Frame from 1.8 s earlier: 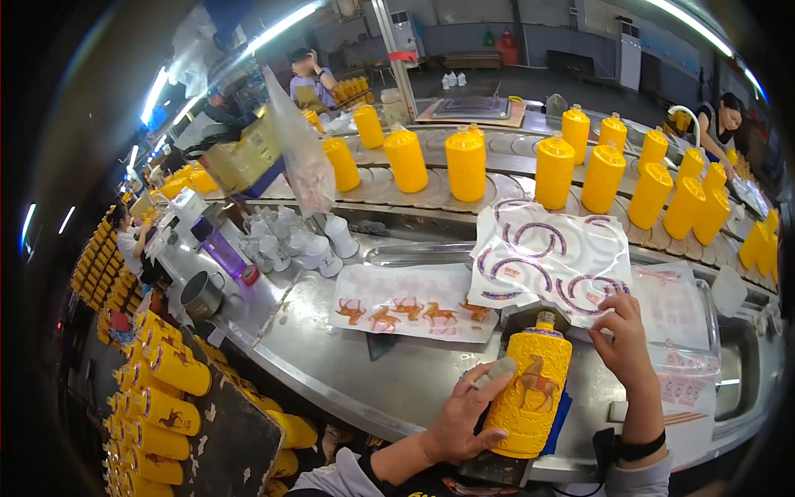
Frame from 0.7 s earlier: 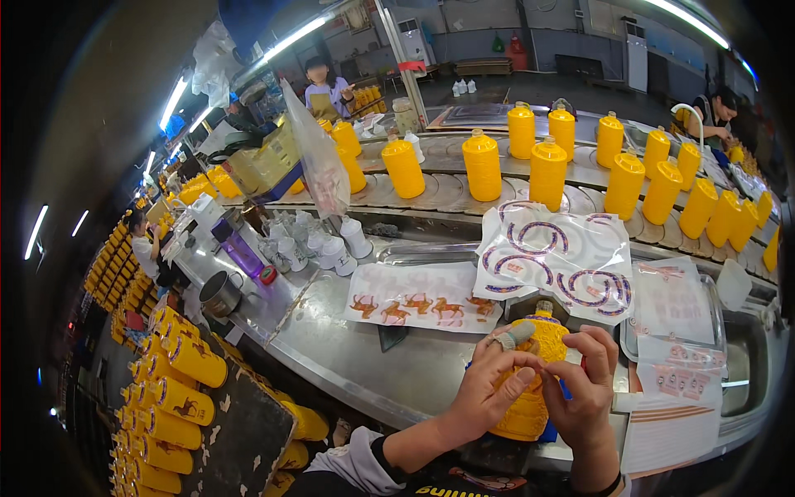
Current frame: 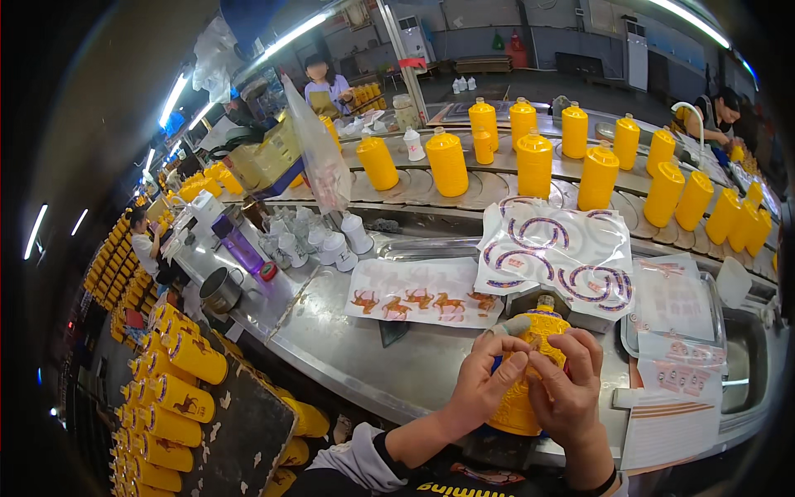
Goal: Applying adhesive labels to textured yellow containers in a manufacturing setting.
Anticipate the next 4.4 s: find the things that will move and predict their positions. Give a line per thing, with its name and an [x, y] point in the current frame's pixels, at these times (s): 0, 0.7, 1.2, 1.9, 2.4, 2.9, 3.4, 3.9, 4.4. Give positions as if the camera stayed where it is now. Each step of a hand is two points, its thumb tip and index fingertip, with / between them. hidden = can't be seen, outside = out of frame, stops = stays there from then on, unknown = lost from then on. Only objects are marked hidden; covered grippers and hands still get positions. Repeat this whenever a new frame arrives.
red scraper: hidden [541, 357] hidden hidden hidden [565, 397] stops
small calligraphy decal: hidden [518, 348] [522, 361] [533, 398] [530, 399] [530, 399] [528, 399] [532, 398] [527, 392]
left hand: [520, 357]/[524, 354] [504, 351]/[513, 346] [508, 365]/[511, 361] [499, 368]/[500, 344] [521, 392]/[508, 346] [525, 395]/[509, 342] [521, 391]/[509, 340] [526, 394]/[508, 339] [532, 396]/[509, 337]
right hand: [536, 378]/[535, 357] [524, 380]/[521, 355] [535, 371]/[540, 357] [548, 399]/[552, 399] [544, 398]/[550, 398] [539, 397]/[555, 390] stops

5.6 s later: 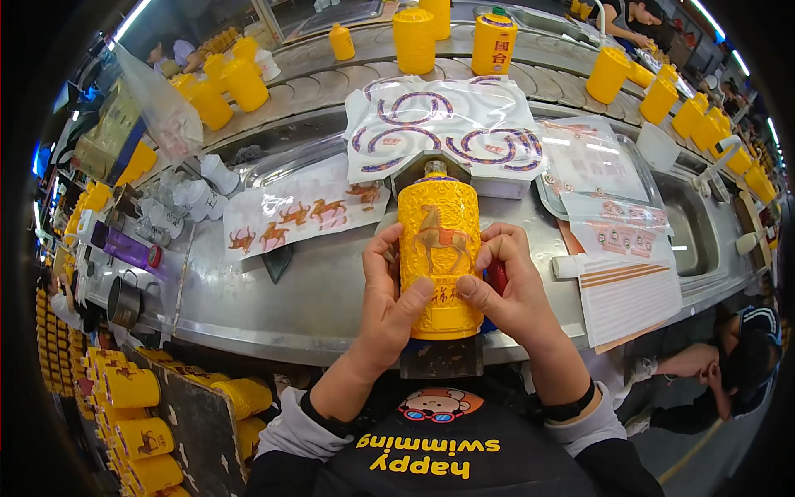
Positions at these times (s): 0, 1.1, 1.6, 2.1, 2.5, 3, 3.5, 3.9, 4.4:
red scraper: [494, 276] [486, 290] [480, 323] [520, 277] hidden hidden hidden [628, 283] [627, 280]
small calligraphy decal: [443, 292] [446, 291] [447, 293] [440, 290] [424, 280] [409, 277] [408, 277] hidden hidden
thin orange decal strip: [626, 277] [626, 277] [626, 277] [626, 277] [626, 277] [626, 277] [622, 285] [615, 291] [605, 295]
left hand: [432, 281]/[400, 225] [435, 281]/[398, 224] [423, 282]/[394, 227] [442, 336]/[422, 293] [430, 327]/[376, 261] [415, 328]/[374, 262] stops
right hand: [458, 283]/[481, 268] [482, 286]/[483, 262] [472, 334]/[463, 316] [521, 273]/[523, 256] [627, 300]/[622, 284] [615, 290]/[610, 282] [618, 287]/[614, 276] [612, 292]/[609, 280] [607, 292]/[607, 285]

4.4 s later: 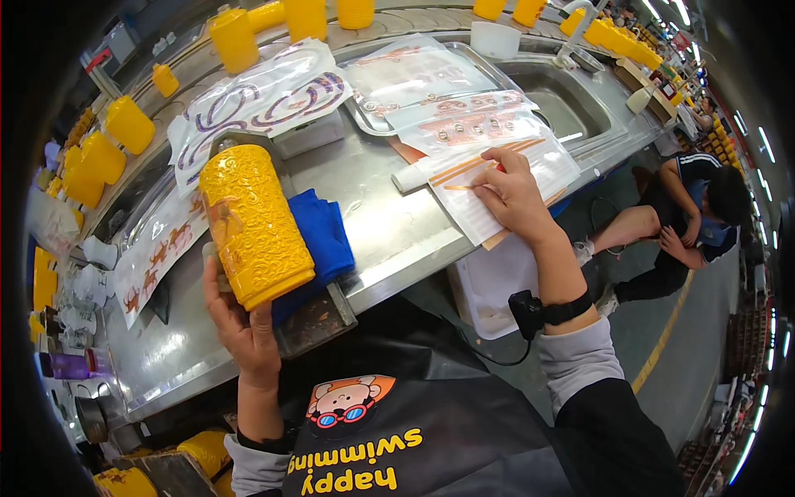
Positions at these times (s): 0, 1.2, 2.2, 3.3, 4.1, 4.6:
yellow textured bottle with horse picture: [255, 225] [247, 224] [246, 225] [237, 226] [243, 224] [246, 222]
red scraper: [499, 168] [322, 237] hidden [363, 250] hidden hidden
thin orange decal strip: [467, 188] [243, 322] [257, 297] [264, 291] [287, 280] [296, 276]
left hand: [262, 302]/[211, 259] [284, 304]/[261, 267] [282, 290]/[250, 276] [289, 323]/[282, 326] [299, 324]/[296, 320] [306, 319]/[311, 313]
right hand: [482, 189]/[478, 181] [318, 293]/[317, 282] [319, 276]/[334, 263] [333, 282]/[347, 268] [344, 262]/[363, 257] [352, 258]/[370, 255]

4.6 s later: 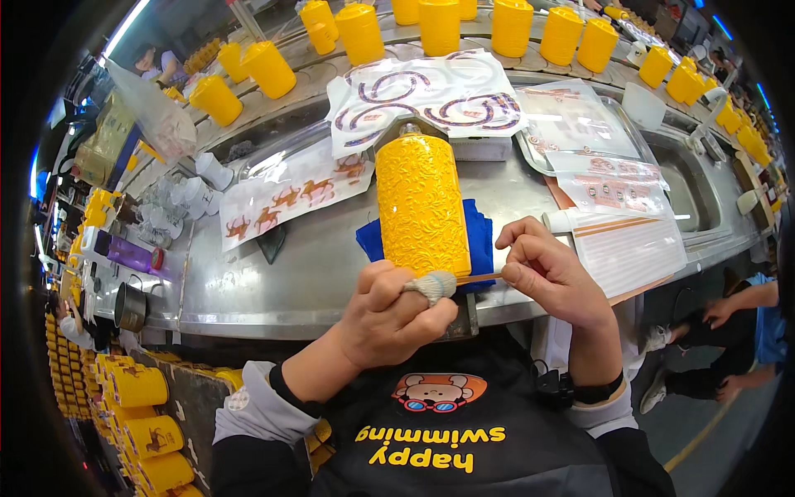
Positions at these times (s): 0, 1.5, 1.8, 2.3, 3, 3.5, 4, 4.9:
yellow textured bottle with horse picture: [422, 209] [408, 210] [409, 211] [391, 197] [398, 201] [393, 202] [422, 214] [422, 208]
thin orange decal strip: [473, 278] [425, 275] [423, 269] [409, 253] [415, 251] [406, 256] [461, 278] [470, 282]
left hand: [434, 312]/[447, 310] [389, 286]/[391, 295] [379, 273]/[380, 283] [361, 257]/[359, 260] [365, 260]/[369, 263] [364, 267]/[371, 271] [402, 305]/[407, 305] [428, 308]/[437, 304]
right hand: [502, 275]/[515, 278] [456, 271]/[466, 265] [449, 268]/[459, 265] [442, 256]/[443, 248] [450, 248]/[441, 253] [438, 262]/[448, 257] [495, 280]/[504, 284] [511, 281]/[520, 283]

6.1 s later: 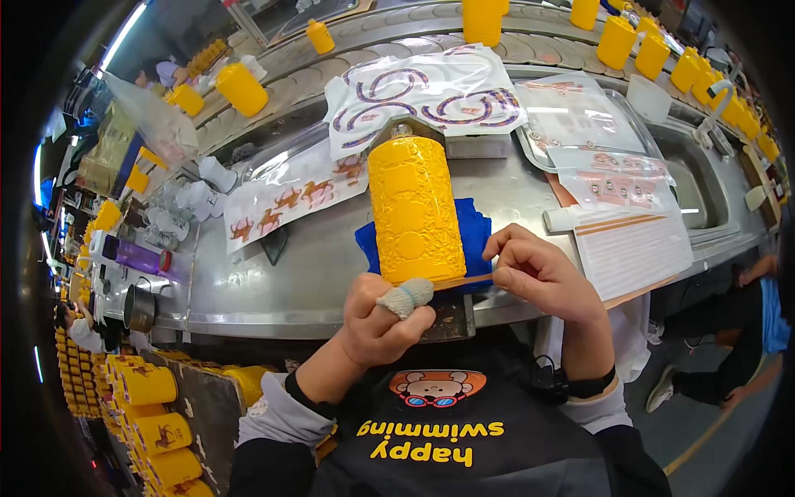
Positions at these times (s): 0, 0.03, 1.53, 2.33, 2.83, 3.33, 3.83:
small calligraphy decal: hidden hidden hidden hidden [433, 245] [421, 245] [407, 245]
right hand: [497, 279]/[508, 282] [496, 279]/[507, 282] [488, 283]/[498, 283] [485, 281]/[493, 281] [477, 287]/[484, 285] stops

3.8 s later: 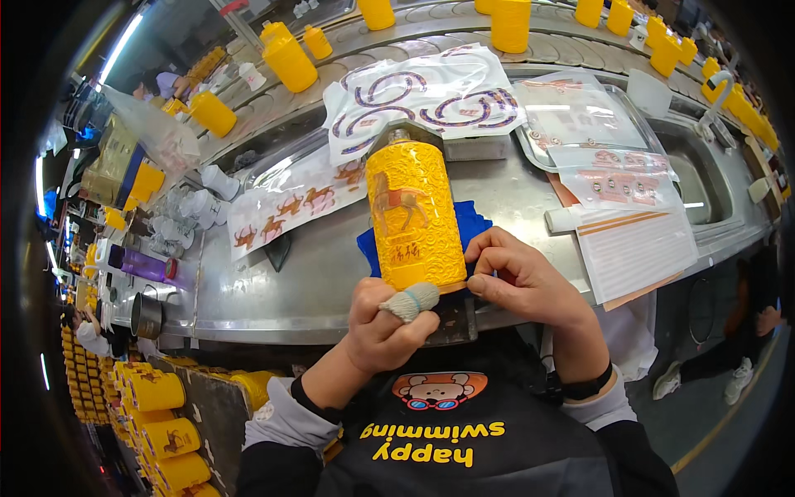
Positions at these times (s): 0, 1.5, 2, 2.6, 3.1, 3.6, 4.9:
red scraper: hidden hidden [508, 274] [455, 305] [458, 301] [469, 297] [430, 215]
small calligraphy decal: [406, 251] hidden hidden hidden hidden hidden [435, 251]
thin orange decal strip: [451, 287] [437, 291] [436, 290] [426, 291] [422, 290] [436, 287] [430, 295]
left hand: [426, 320]/[431, 320] [410, 316]/[413, 312] [403, 321]/[409, 319] [420, 291]/[417, 250] [420, 296]/[379, 241] [442, 279]/[407, 220] [441, 296]/[385, 231]
right hand: [471, 291]/[481, 286] [458, 292]/[455, 234] [487, 288]/[491, 249] [464, 313]/[462, 305] [470, 312]/[464, 303] [475, 310]/[472, 297] [442, 215]/[444, 199]

